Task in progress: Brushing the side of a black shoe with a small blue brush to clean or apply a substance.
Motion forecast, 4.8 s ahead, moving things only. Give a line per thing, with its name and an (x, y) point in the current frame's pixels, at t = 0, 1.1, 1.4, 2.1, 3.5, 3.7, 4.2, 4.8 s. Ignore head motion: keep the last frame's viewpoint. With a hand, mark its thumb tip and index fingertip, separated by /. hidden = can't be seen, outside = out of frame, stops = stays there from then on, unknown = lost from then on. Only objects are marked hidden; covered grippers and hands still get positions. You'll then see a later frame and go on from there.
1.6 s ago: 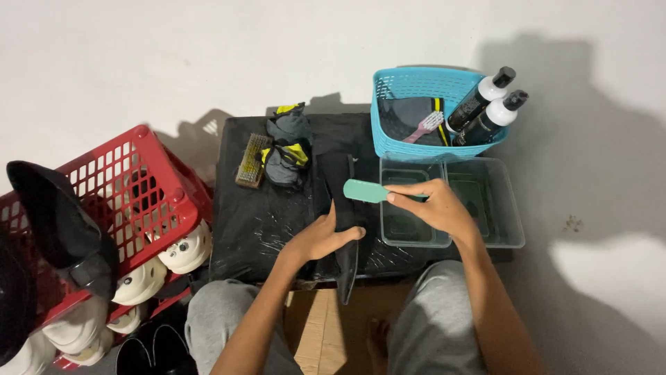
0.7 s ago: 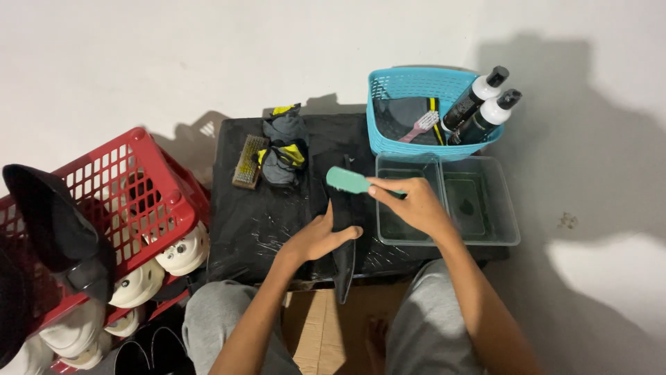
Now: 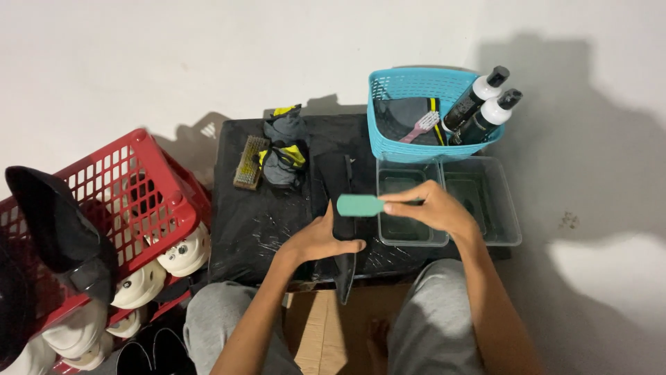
mint green brush: (375, 206) (372, 213) (378, 183) (390, 167) (387, 173) (386, 175) (387, 171) (381, 179)
black pointed shoe: (341, 222) (342, 228) (342, 217) (340, 210) (330, 209) (329, 209) (328, 209) (332, 205)
left hand: (367, 242)/(334, 194) (362, 242)/(333, 197) (359, 243)/(337, 193) (357, 238)/(343, 188) (322, 209)/(299, 196) (312, 213)/(298, 210) (307, 203)/(303, 211) (338, 208)/(325, 209)
right hand: (389, 209)/(383, 198) (384, 216)/(379, 203) (387, 192)/(385, 174) (395, 175)/(397, 157) (394, 184)/(393, 162) (392, 184)/(392, 164) (393, 182)/(394, 161) (389, 189)/(386, 169)

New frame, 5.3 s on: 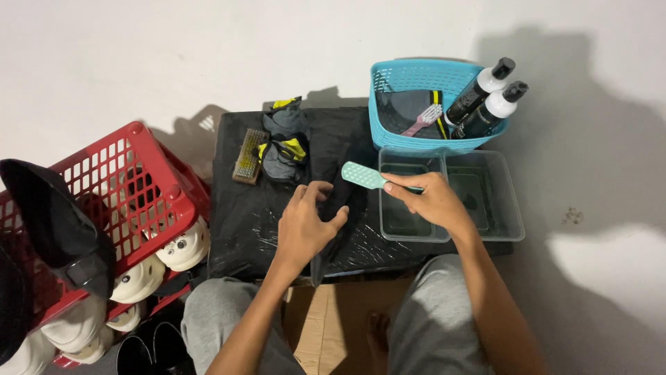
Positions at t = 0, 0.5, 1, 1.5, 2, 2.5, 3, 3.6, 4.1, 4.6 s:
mint green brush: (379, 180) (376, 181) (377, 178) (409, 166) (414, 187) (411, 187) (412, 189) (387, 175) (378, 169) (373, 180)
left hand: (342, 212)/(328, 190) (353, 218)/(322, 183) (356, 222)/(317, 181) (355, 221)/(323, 190) stops
right hand: (390, 189)/(386, 176) (387, 190)/(381, 176) (387, 189)/(382, 174) (416, 171)/(416, 161) (426, 196)/(420, 188) (419, 194)/(417, 188) (424, 194)/(421, 189) (399, 185)/(397, 172) (387, 173)/(386, 164) (385, 178)/(382, 170)

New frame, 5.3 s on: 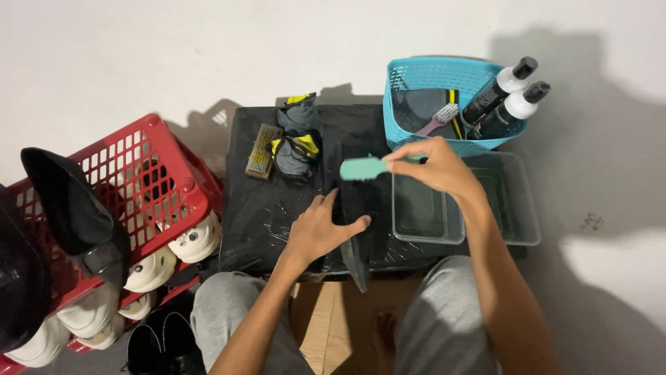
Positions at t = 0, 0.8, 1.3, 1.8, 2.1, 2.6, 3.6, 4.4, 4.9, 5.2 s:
mint green brush: (380, 166) (369, 172) (373, 170) (376, 178) (379, 165) (374, 173) (371, 182) (376, 179) (390, 168) (389, 163)
right hand: (390, 166)/(385, 160) (381, 172)/(373, 164) (384, 170)/(375, 162) (385, 184)/(378, 174) (383, 168)/(384, 159) (382, 170)/(371, 165) (382, 177)/(369, 175) (386, 177)/(377, 175) (401, 164)/(391, 159) (398, 164)/(392, 157)

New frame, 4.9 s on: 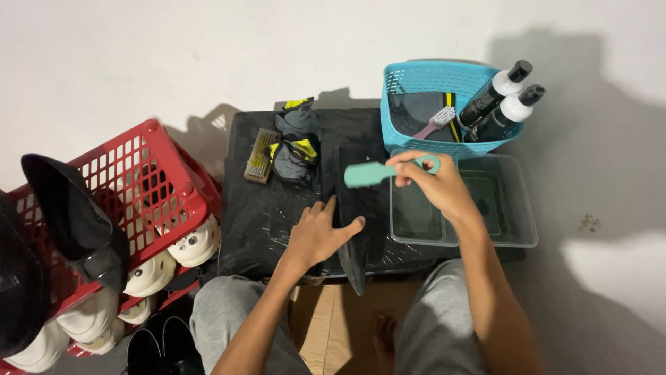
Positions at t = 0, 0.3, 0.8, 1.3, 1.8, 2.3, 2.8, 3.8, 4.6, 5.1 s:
mint green brush: (388, 171) (387, 165) (392, 181) (392, 180) (393, 178) (391, 176) (386, 195) (387, 190) (389, 185) (387, 196)
left hand: (363, 218)/(330, 201) (362, 217)/(331, 201) (358, 216)/(330, 201) (359, 215)/(330, 201) (359, 215)/(329, 201) (359, 215)/(329, 201) (359, 216)/(330, 201) (368, 234)/(330, 201) (368, 230)/(328, 189) (367, 232)/(330, 185)
right hand: (400, 166)/(389, 161) (396, 166)/(390, 159) (401, 183)/(396, 174) (408, 182)/(399, 173) (407, 182)/(398, 169) (407, 180)/(398, 170) (401, 199)/(391, 186) (402, 194)/(392, 181) (403, 189)/(394, 178) (404, 199)/(392, 188)

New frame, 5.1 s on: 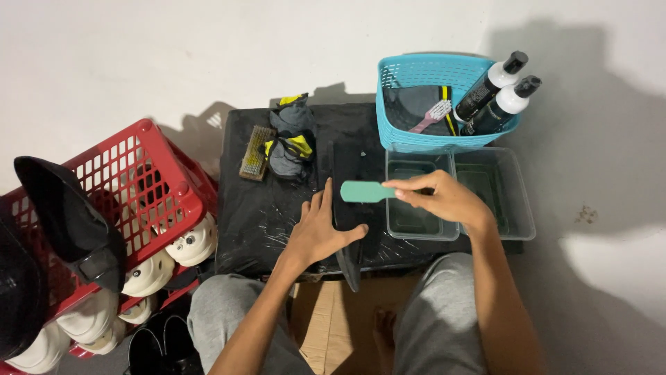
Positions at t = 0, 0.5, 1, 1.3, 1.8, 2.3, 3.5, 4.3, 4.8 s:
mint green brush: (384, 192) (387, 188) (384, 189) (386, 188) (384, 175) (376, 174) (369, 174) (372, 179) (374, 183)
right hand: (401, 194)/(390, 183) (400, 190)/(388, 179) (399, 193)/(388, 180) (400, 191)/(390, 181) (396, 179)/(387, 167) (384, 189)/(379, 175) (378, 176)/(367, 169) (379, 180)/(370, 175) (384, 181)/(375, 178)

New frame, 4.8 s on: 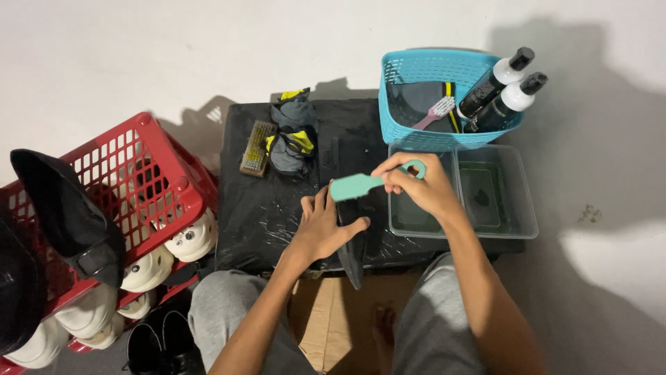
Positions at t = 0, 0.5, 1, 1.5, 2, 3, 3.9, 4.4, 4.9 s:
right hand: (385, 178)/(376, 175) (397, 171)/(388, 169) (389, 174)/(380, 172) (378, 181)/(375, 172) (376, 192)/(369, 184) (381, 184)/(373, 177) (388, 188)/(382, 179) (388, 178)/(382, 168) (383, 187)/(376, 178)

